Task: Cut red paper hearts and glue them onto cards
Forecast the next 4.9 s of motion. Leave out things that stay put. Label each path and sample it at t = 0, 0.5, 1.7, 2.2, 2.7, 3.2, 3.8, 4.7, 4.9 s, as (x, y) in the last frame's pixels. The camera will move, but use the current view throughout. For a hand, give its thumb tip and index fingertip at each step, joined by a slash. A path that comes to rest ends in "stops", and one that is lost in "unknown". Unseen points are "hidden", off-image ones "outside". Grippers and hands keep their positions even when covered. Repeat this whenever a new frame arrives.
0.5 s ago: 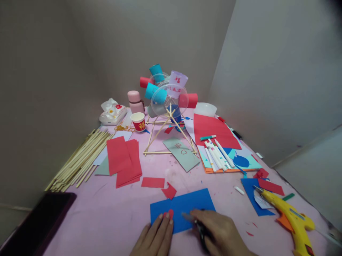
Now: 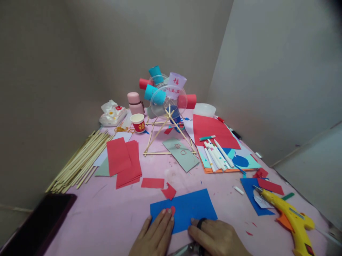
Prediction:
black-handled scissors: (192, 247) (203, 206) (198, 189) (187, 179) (191, 175) (191, 177) (191, 179) (186, 186) (186, 185)
red paper strip: (153, 183) (153, 183) (155, 185) (158, 184) (177, 195) (177, 190) (175, 189) stops
left hand: (173, 245)/(176, 221) (169, 244)/(170, 215) (153, 181)/(151, 186) (157, 176)/(157, 185) (169, 192)/(175, 185) (176, 194)/(171, 202) (173, 192)/(167, 196) (173, 189)/(172, 197) (174, 190)/(172, 199)
right hand: (198, 238)/(187, 230) (198, 212)/(192, 200) (188, 194)/(188, 187) (172, 187)/(176, 178) (177, 184)/(181, 175) (177, 184)/(181, 175) (175, 189)/(181, 177) (170, 196)/(176, 179) (171, 197)/(176, 180)

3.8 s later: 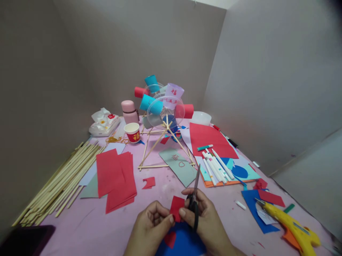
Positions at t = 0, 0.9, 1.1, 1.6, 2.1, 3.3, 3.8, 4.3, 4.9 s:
black-handled scissors: (194, 198) (189, 207) (189, 206) (187, 205) (188, 206) (193, 201) (193, 203) (193, 201) (194, 198)
red paper strip: (177, 210) (173, 210) (174, 210) (174, 222) (173, 222) (178, 222) (175, 221) (177, 227) (182, 221)
left hand: (175, 215)/(168, 219) (175, 211)/(174, 221) (176, 212)/(174, 224) (171, 214)/(176, 212) (172, 214)/(173, 211) (179, 219)/(177, 234) (175, 214)/(174, 229) (180, 220)/(176, 235) (181, 232)/(175, 220)
right hand: (177, 213)/(182, 195) (172, 221)/(178, 198) (173, 221)/(178, 199) (178, 233)/(176, 203) (175, 233)/(176, 204) (179, 213)/(182, 196) (177, 226)/(181, 197) (179, 221)/(181, 198) (182, 218)/(183, 195)

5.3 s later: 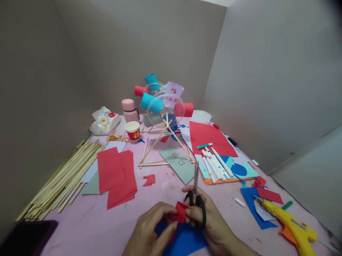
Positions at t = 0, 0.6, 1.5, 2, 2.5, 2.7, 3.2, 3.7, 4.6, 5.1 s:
black-handled scissors: (194, 194) (192, 200) (193, 203) (194, 201) (191, 202) (192, 202) (191, 202) (189, 206) (191, 203) (197, 189)
red paper strip: (180, 213) (178, 216) (177, 219) (177, 214) (175, 210) (175, 209) (175, 209) (172, 214) (174, 210) (160, 195)
left hand: (176, 223)/(180, 221) (173, 218)/(177, 222) (178, 216)/(173, 211) (179, 214)/(174, 228) (177, 211)/(174, 226) (177, 209)/(174, 227) (176, 209)/(173, 228) (172, 208)/(169, 224) (175, 209)/(170, 227) (164, 198)/(160, 212)
right hand: (183, 211)/(184, 191) (176, 222)/(179, 198) (177, 217)/(181, 196) (177, 215)/(182, 194) (174, 218)/(180, 196) (174, 216)/(180, 196) (174, 220)/(180, 197) (174, 226)/(177, 199) (178, 215)/(180, 194) (209, 201)/(197, 183)

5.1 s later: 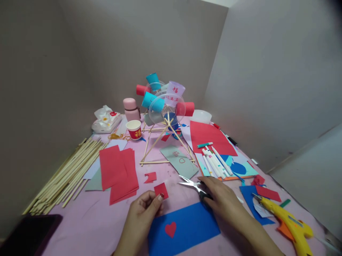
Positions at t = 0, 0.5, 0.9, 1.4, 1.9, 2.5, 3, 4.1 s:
red paper strip: (161, 191) (172, 205) (178, 214) (178, 218) (176, 206) (177, 209) (176, 207) (179, 200)
left hand: (164, 194)/(160, 207) (176, 206)/(170, 222) (183, 215)/(175, 232) (176, 208)/(174, 225) (180, 211)/(178, 228) (180, 213)/(179, 232) (178, 211)/(177, 228) (169, 235)/(175, 226)
right hand: (208, 198)/(197, 180) (185, 202)/(184, 201) (179, 205)/(183, 216) (178, 208)/(182, 220) (177, 210)/(183, 222) (179, 207)/(181, 214) (178, 212)/(185, 227) (179, 202)/(186, 214)

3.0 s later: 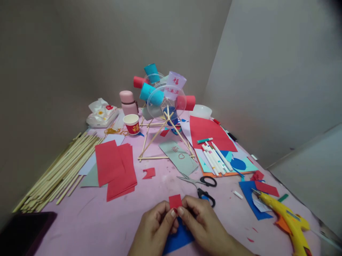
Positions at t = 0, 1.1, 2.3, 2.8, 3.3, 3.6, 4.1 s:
red paper heart: hidden (172, 224) (170, 210) hidden hidden hidden hidden
red paper strip: (175, 203) (179, 197) (177, 197) (177, 197) (177, 197) (176, 197) (178, 201)
left hand: (177, 208)/(176, 225) (168, 231)/(174, 222) (170, 203)/(170, 201) (172, 211)/(178, 210) (167, 208)/(172, 204) (170, 198)/(173, 185) (176, 201)/(179, 203)
right hand: (178, 209)/(184, 224) (178, 198)/(185, 210) (177, 206)/(177, 211) (177, 204)/(179, 215) (181, 201)/(184, 208) (182, 201)/(183, 210) (181, 201)/(181, 210)

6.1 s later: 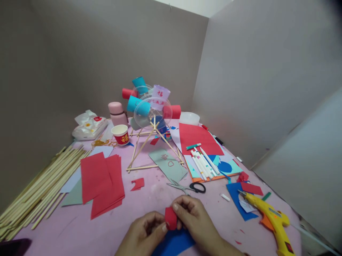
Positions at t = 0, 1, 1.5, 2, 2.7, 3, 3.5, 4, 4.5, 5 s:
red paper strip: (170, 218) hidden hidden hidden (148, 207) (149, 203) (148, 228) (151, 224) (154, 218) (150, 219)
red paper strip: (252, 188) (252, 188) (249, 182) (193, 207) (149, 207) (150, 202) (148, 228) (151, 223) (154, 218) (150, 219)
right hand: (172, 204)/(173, 215) (210, 185)/(206, 186) (247, 179)/(246, 175) (188, 211)/(188, 209) (158, 218)/(159, 202) (158, 206)/(154, 194) (149, 224)/(150, 233) (151, 225)/(151, 228) (153, 214)/(154, 225) (156, 212)/(152, 235)

